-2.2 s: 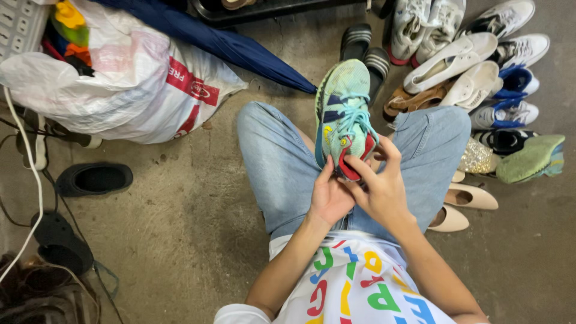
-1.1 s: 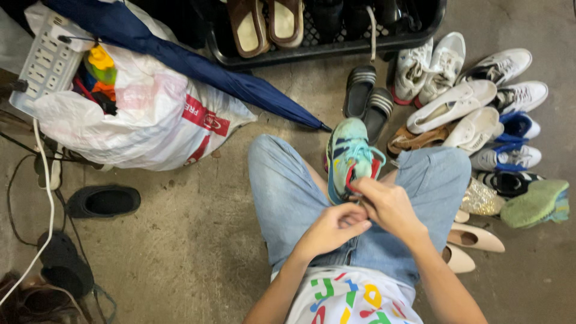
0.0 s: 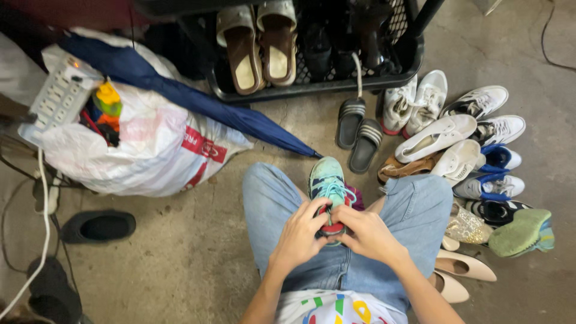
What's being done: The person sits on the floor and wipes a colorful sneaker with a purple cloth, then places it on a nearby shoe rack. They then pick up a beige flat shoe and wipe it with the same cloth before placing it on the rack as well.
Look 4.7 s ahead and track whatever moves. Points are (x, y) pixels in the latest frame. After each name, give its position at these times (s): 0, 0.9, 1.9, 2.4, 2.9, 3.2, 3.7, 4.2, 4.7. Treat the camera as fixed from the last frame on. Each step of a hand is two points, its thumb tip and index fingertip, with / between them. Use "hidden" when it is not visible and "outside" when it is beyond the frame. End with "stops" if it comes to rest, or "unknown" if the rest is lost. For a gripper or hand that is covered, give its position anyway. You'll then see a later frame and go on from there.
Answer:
mint green sneaker with red lining: (328, 196) (355, 169) hidden hidden outside outside outside hidden hidden
left hand: (329, 240)/(328, 221) (342, 236)/(347, 229) unknown
right hand: (333, 239)/(334, 221) (366, 232)/(363, 224) unknown

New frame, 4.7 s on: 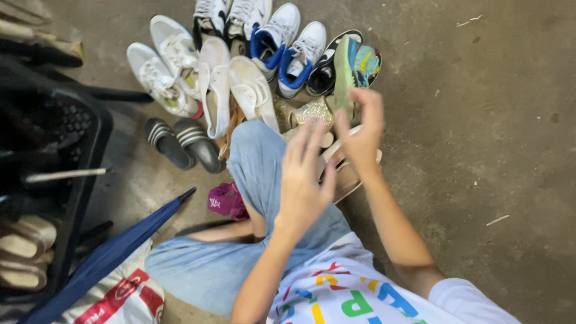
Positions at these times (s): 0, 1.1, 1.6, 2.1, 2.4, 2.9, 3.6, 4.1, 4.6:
mint green sneaker with red lining: (356, 72) (339, 78) (303, 88) (262, 139) (249, 170) (233, 210) (173, 243) (174, 239) (181, 243)
left hand: (330, 162)/(319, 123) (325, 116)/(318, 87) (311, 133)/(284, 126) (293, 192)/(276, 186) (285, 220)/(278, 213) (273, 244)/(261, 241) (232, 275)/(218, 270) (222, 270)/(209, 266) (227, 272)/(214, 268)
right hand: (337, 114)/(351, 90) (339, 102)/(331, 95) (318, 125)/(305, 122) (302, 151)/(288, 157) (294, 178)/(280, 186) (272, 208)/(257, 216) (232, 265)/(197, 259) (222, 260)/(191, 238) (226, 263)/(195, 245)

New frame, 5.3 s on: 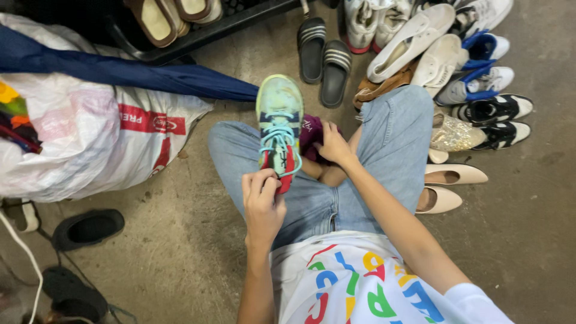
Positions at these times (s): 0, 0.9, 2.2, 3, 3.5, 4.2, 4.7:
mint green sneaker with red lining: (280, 131) (283, 134) (292, 141) (323, 125) (328, 141) (311, 150) (318, 150)
purple cloth: (311, 135) (330, 134) (339, 148) (354, 146) (364, 137) (349, 139) (365, 143)
left hand: (279, 190)/(278, 184) (277, 192)/(277, 184) (309, 172)/(251, 153) (310, 146)/(299, 135) (316, 160)/(314, 151) (310, 176)/(317, 165) (312, 173)/(314, 166)
right hand: (314, 145)/(322, 117) (339, 122)/(329, 111) (335, 140)/(337, 117) (367, 122)/(362, 112) (350, 134)/(372, 128) (337, 148)/(341, 130) (358, 129)/(368, 119)

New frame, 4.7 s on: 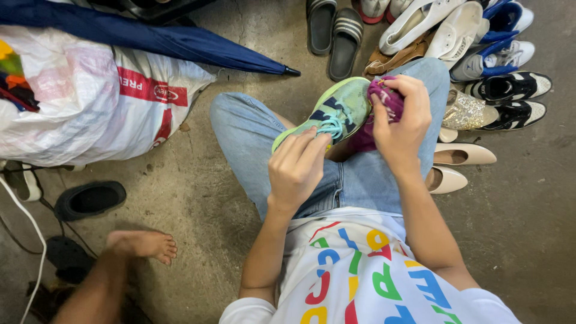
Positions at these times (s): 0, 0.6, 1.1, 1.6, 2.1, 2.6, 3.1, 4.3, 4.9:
mint green sneaker with red lining: (330, 117) (317, 97) (331, 109) (332, 111) (339, 108) (328, 109) (335, 108) (329, 114) (308, 124)
purple cloth: (380, 112) (353, 144) (349, 172) (346, 167) (350, 160) (362, 144) (334, 122) (333, 145) (353, 108)
left hand: (322, 142)/(326, 134) (305, 131)/(296, 125) (331, 152)/(346, 125) (320, 161)/(322, 127) (321, 144)/(309, 109) (310, 140)/(305, 119) (320, 142)/(318, 124) (309, 148)/(310, 128) (300, 153)/(305, 135)
right hand: (373, 96)/(386, 84) (341, 141)/(368, 81) (343, 144)/(342, 112) (347, 143)/(333, 119) (354, 124)/(338, 117) (378, 129)/(395, 103) (328, 133)/(335, 109) (327, 145)/(321, 127) (339, 110)/(351, 83)

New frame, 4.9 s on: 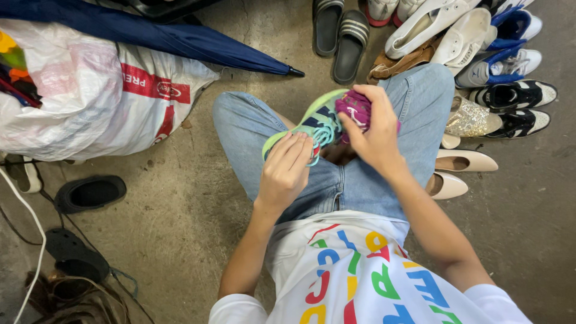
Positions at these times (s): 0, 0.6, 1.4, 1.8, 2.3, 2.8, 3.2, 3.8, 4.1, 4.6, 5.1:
mint green sneaker with red lining: (312, 128) (318, 134) (307, 131) (324, 122) (326, 123) (329, 127) (324, 131) (314, 132) (314, 113) (319, 121) (320, 134)
purple cloth: (357, 112) (356, 125) (332, 160) (359, 145) (337, 139) (347, 132) (338, 140) (325, 141) (350, 142) (348, 158) (342, 172)
left hand: (303, 156)/(309, 138) (307, 160)/(308, 144) (290, 136)/(285, 135) (301, 126)/(298, 126) (307, 124)/(306, 123) (312, 124)/(310, 122) (308, 127)/(308, 126) (302, 131)/(298, 129) (312, 144)/(310, 132) (323, 156)/(317, 146) (316, 171)/(301, 149)
right hand: (343, 114)/(356, 87) (340, 139)/(337, 114) (306, 168)/(304, 150) (306, 165)/(307, 152) (315, 141)/(322, 127) (329, 130)/(339, 125) (322, 131)/(331, 124) (319, 143)/(324, 137) (337, 125)/(356, 91) (337, 146)/(357, 99) (330, 158)/(360, 113)

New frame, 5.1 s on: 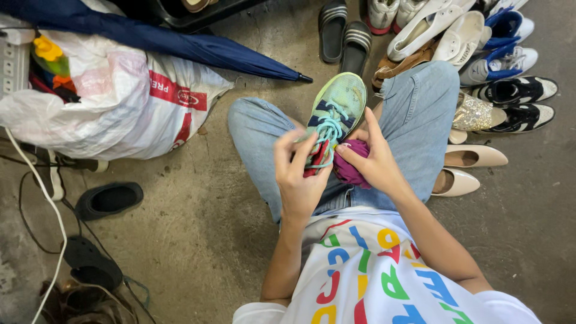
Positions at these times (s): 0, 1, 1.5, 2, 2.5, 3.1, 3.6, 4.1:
mint green sneaker with red lining: (331, 121) (367, 142) (372, 145) (371, 130) (346, 107) (352, 124) (355, 114) (362, 108)
purple cloth: (352, 163) (380, 185) (381, 188) (380, 180) (380, 146) (388, 111) (383, 108) (400, 116)
left hand: (328, 158)/(314, 135) (361, 183)/(353, 170) (365, 185)/(359, 172) (357, 165)/(353, 153) (335, 143)/(327, 130) (349, 159)/(348, 145) (352, 142)/(353, 129) (351, 131)/(346, 119)
right hand: (340, 150)/(367, 106) (369, 172)/(393, 120) (371, 175)/(397, 127) (372, 167)/(399, 118) (378, 127)/(396, 100) (372, 107)/(387, 96) (373, 112)/(378, 90) (403, 92)/(410, 79)

